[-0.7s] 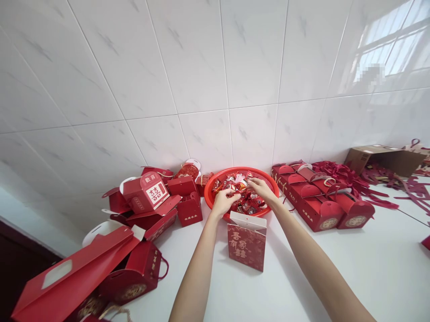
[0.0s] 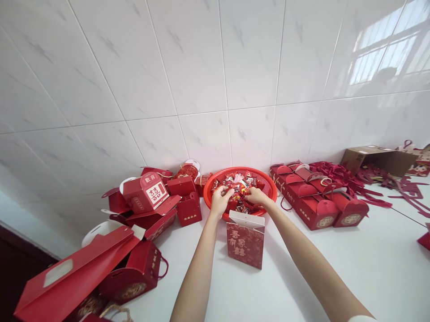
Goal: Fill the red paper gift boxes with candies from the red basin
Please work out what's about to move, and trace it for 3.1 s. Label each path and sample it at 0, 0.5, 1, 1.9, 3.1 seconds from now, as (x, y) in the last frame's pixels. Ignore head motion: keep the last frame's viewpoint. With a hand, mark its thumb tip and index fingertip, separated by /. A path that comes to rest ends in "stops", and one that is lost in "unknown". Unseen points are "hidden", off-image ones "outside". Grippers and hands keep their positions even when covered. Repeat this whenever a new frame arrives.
red-wrapped candy packet: (230, 200) (230, 201) (229, 201) (229, 200) (235, 213)
small bunch of wrapped candies: (246, 191) (250, 188) (243, 187) (246, 191) (267, 186)
left hand: (237, 189)/(231, 191) (230, 186)/(226, 188) (230, 185)/(226, 187) (230, 187)/(226, 188) (246, 218)/(250, 215)
right hand: (246, 202)/(247, 201) (250, 191)/(246, 186) (244, 190)/(241, 189) (247, 193)/(244, 194) (270, 174)/(272, 175)

